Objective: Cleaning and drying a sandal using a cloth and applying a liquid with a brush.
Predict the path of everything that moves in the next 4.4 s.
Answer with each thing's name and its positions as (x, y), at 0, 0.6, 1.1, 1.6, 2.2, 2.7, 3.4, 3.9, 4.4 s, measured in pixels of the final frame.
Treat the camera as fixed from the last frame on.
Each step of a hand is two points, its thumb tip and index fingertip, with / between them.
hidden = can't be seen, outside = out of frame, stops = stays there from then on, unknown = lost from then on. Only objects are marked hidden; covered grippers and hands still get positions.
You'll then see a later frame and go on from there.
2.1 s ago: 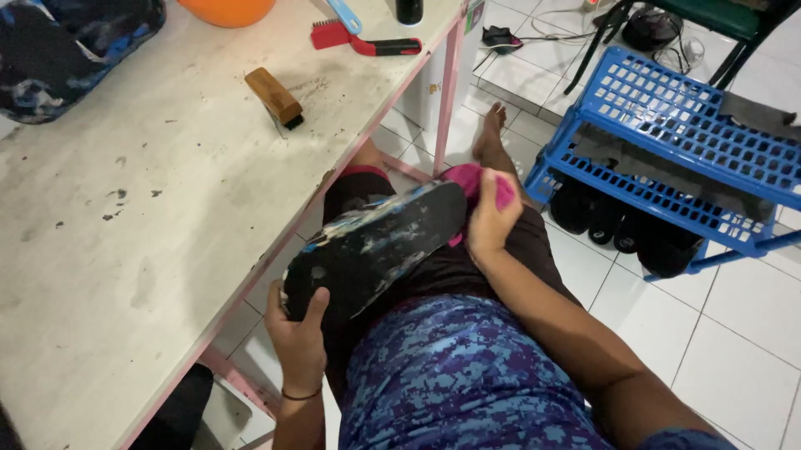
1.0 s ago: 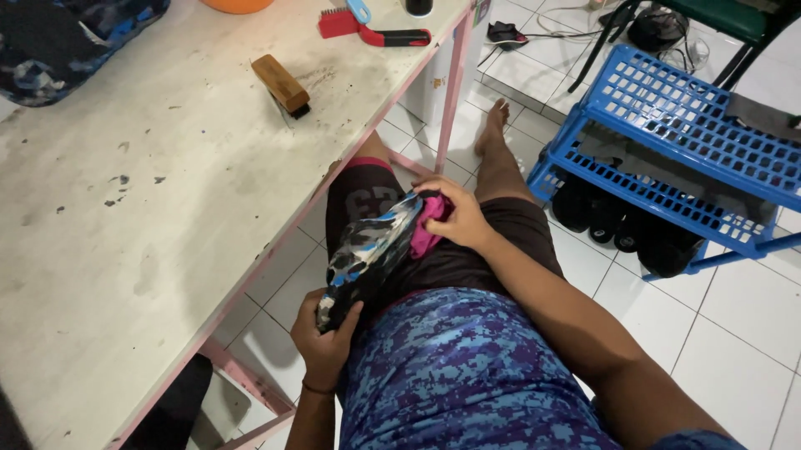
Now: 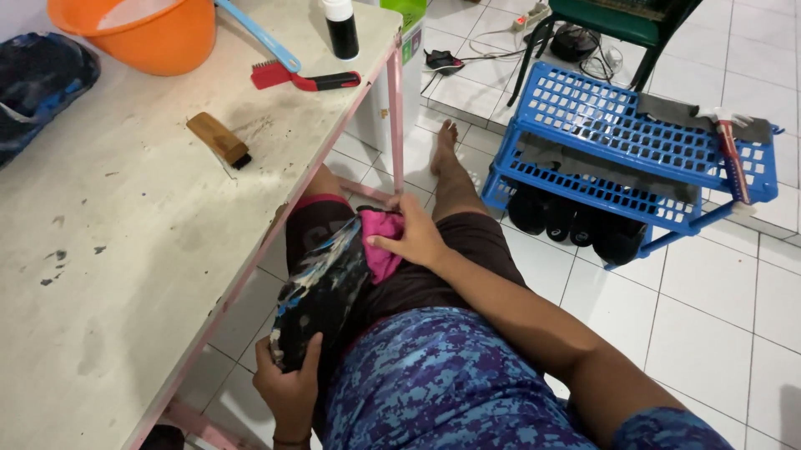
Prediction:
black and blue camouflage sandal: (319, 290) (344, 291) (338, 295) (346, 301) (329, 267) (302, 273) (229, 237) (278, 265) (328, 244)
pink cloth with black trim: (380, 243) (401, 178) (422, 179) (393, 282) (428, 241) (377, 276) (423, 210) (407, 236) (429, 212)
left hand: (317, 337)/(287, 341) (330, 356)/(325, 350) (311, 362)/(313, 366) (337, 387)/(339, 398) (400, 320)/(267, 261) (382, 305)/(339, 270) (148, 292)/(247, 163) (270, 316)/(291, 211) (320, 286)/(298, 209)
right hand: (370, 239)/(388, 210) (430, 184)/(426, 168) (459, 143)/(457, 150) (403, 337)/(358, 258) (418, 207)/(416, 234) (360, 326)/(353, 280) (453, 174)/(435, 152) (431, 190)/(412, 181) (460, 171)/(438, 160)

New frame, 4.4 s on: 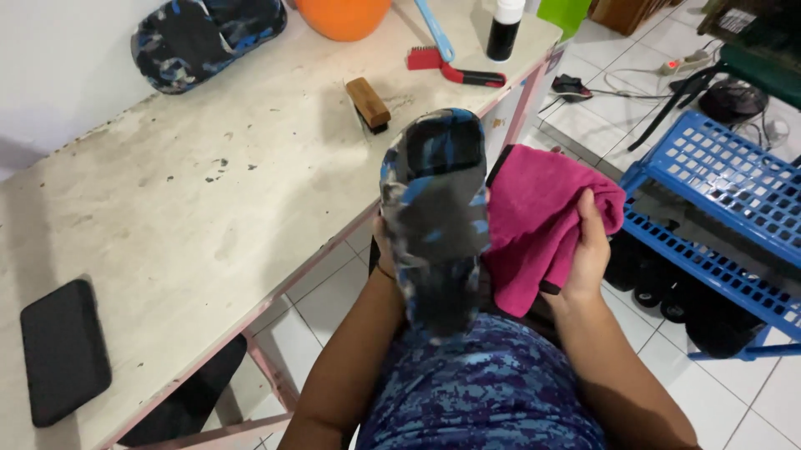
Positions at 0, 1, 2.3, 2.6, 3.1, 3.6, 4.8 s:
black and blue camouflage sandal: (436, 222) (368, 167) (275, 216) (328, 198) (373, 283) (385, 268) (443, 251)
pink cloth with black trim: (544, 222) (548, 215) (232, 196) stops
black foam bottle with white pump: (504, 26) (504, 26) (504, 26) (504, 26) (504, 26) (524, 8) (543, 271)
left hand: (418, 257)/(419, 184) (339, 195)/(311, 129) (238, 193)/(247, 144) (277, 217)/(257, 191) (313, 326)/(305, 267) (378, 286)/(352, 273) (495, 252)/(479, 262)
right hand: (591, 192)/(568, 176) (603, 180)/(587, 185) (284, 270)/(260, 235) (319, 248)/(289, 222) (519, 46)/(546, 27) (506, 11)/outside (536, 279)/(522, 251)

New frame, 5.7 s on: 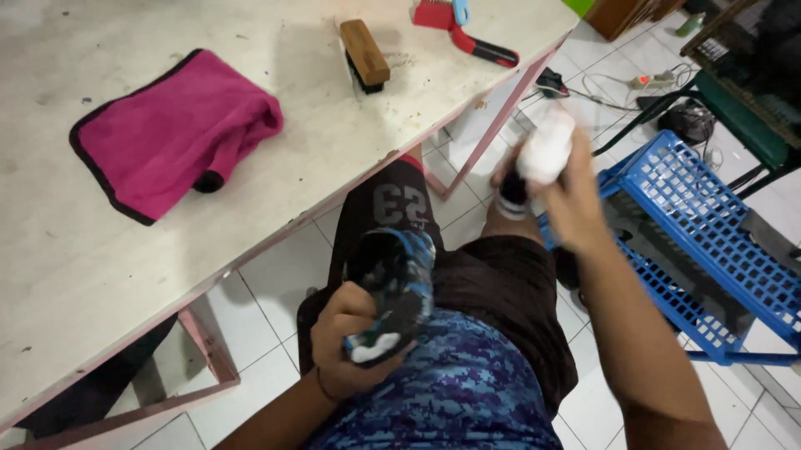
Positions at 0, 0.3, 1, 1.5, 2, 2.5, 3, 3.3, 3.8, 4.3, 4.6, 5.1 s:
black and blue camouflage sandal: (390, 290) (382, 283) (348, 278) (341, 278) (413, 264) (490, 260) (489, 251) (481, 249) (485, 256) (476, 268) (452, 302) (457, 303)
black foam bottle with white pump: (538, 156) outside (506, 9) (506, 9) (506, 9) (506, 9) hidden hidden hidden hidden hidden hidden
light blue long-handled brush with white bristles: (461, 10) (461, 10) hidden hidden hidden (694, 273) (653, 284) (590, 315) (600, 312) (615, 278) (561, 322) (560, 330)
left hand: (413, 340)/(378, 332) (396, 330)/(366, 323) (345, 320)/(316, 314) (352, 313)/(323, 303) (421, 295)/(414, 253) (521, 292)/(558, 263) (513, 271)/(540, 247) (512, 273)/(519, 268) (516, 288)/(497, 297) (496, 306)/(499, 292) (482, 366)/(476, 339) (474, 364)/(486, 350)
right hand: (534, 183)/(535, 133) outside unknown

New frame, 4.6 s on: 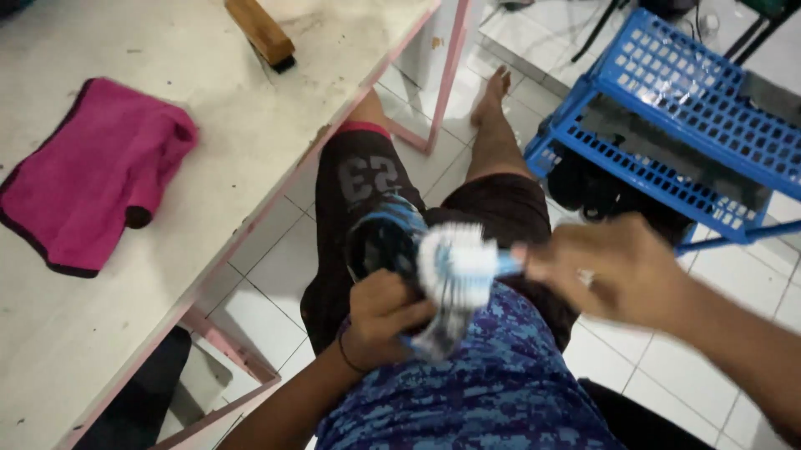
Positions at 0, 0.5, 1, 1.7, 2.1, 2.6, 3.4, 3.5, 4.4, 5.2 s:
black and blue camouflage sandal: (400, 269) (408, 268) (413, 271) (406, 267) (405, 270) (395, 258) (411, 213) (412, 208) (421, 227) (428, 237)
light blue long-handled brush with white bristles: (507, 262) (510, 271) (507, 254) (511, 290) (496, 266) (502, 274) (542, 210) (526, 248) (550, 249) (559, 223)
left hand: (443, 326)/(435, 299) (436, 325)/(448, 306) (430, 324)/(447, 312) (432, 323)/(441, 309) (423, 310)/(433, 314) (423, 311)/(426, 291) (444, 231)/(438, 188) (438, 238)/(436, 190) (447, 260)/(462, 235) (445, 277)/(463, 253)
right hand: (540, 258)/(524, 256) (528, 272)/(516, 268) (529, 279)/(524, 281) (527, 283)/(529, 290) (511, 296)/(507, 300) (512, 268)/(513, 274) (568, 230)/(557, 246) (570, 232)/(564, 250) (598, 247)/(603, 251) (592, 248)/(579, 248)

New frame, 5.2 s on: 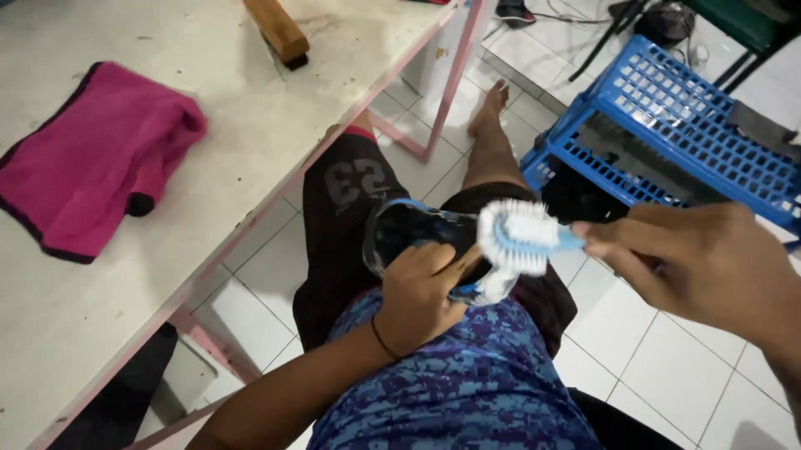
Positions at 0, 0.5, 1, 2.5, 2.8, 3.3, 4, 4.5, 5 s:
black and blue camouflage sandal: (436, 244) (445, 214) (443, 207) (449, 205) (440, 217) (437, 233) (431, 269) (437, 266) (433, 257)
light blue long-handled brush with white bristles: (567, 238) (599, 214) (569, 219) (551, 243) (554, 255) (564, 233) (532, 266) (540, 270) (546, 250)
left hand: (449, 285)/(469, 262) (490, 235)/(502, 207) (485, 232)/(483, 187) (476, 222)/(475, 197) (461, 243)/(469, 205) (459, 265)/(460, 221) (452, 316)/(456, 277) (448, 309)/(472, 280) (457, 335)/(459, 261)
right hand: (599, 264)/(585, 263) (625, 235)/(608, 215) (603, 218)/(599, 223) (589, 239)/(594, 262) (572, 256)/(573, 245) (570, 263)/(582, 276) (539, 278)/(534, 270) (544, 271)/(535, 263) (566, 269)/(551, 258)

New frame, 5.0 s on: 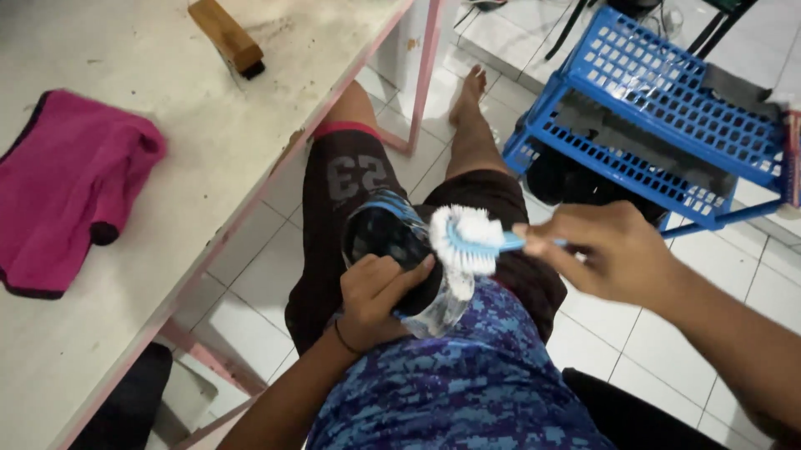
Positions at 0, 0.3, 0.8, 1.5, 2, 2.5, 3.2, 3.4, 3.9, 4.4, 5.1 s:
black and blue camouflage sandal: (403, 260) (405, 255) (414, 247) (418, 240) (421, 234) (417, 223) (417, 219) (414, 216) (416, 209) (413, 224) (413, 232)
light blue long-handled brush with white bristles: (513, 241) (532, 256) (545, 236) (541, 276) (565, 211) (561, 218) (551, 242) (544, 231) (521, 245) (546, 194) (534, 229)
left hand: (433, 336)/(431, 261) (434, 312)/(434, 247) (439, 280)/(443, 236) (432, 280)/(443, 246) (435, 264)/(446, 229) (448, 253)/(453, 219) (468, 250)/(469, 213) (465, 249)/(451, 230) (440, 227)/(446, 195) (420, 260)/(435, 208) (428, 264)/(441, 213)
right hand: (534, 259)/(519, 249) (561, 259)/(542, 247) (572, 252)/(554, 227) (589, 269)/(580, 270) (589, 247)/(584, 232) (589, 229)/(592, 225) (589, 253)/(577, 238) (592, 250)/(572, 226) (556, 254)/(537, 239) (564, 221)/(578, 233) (569, 231)/(562, 228)

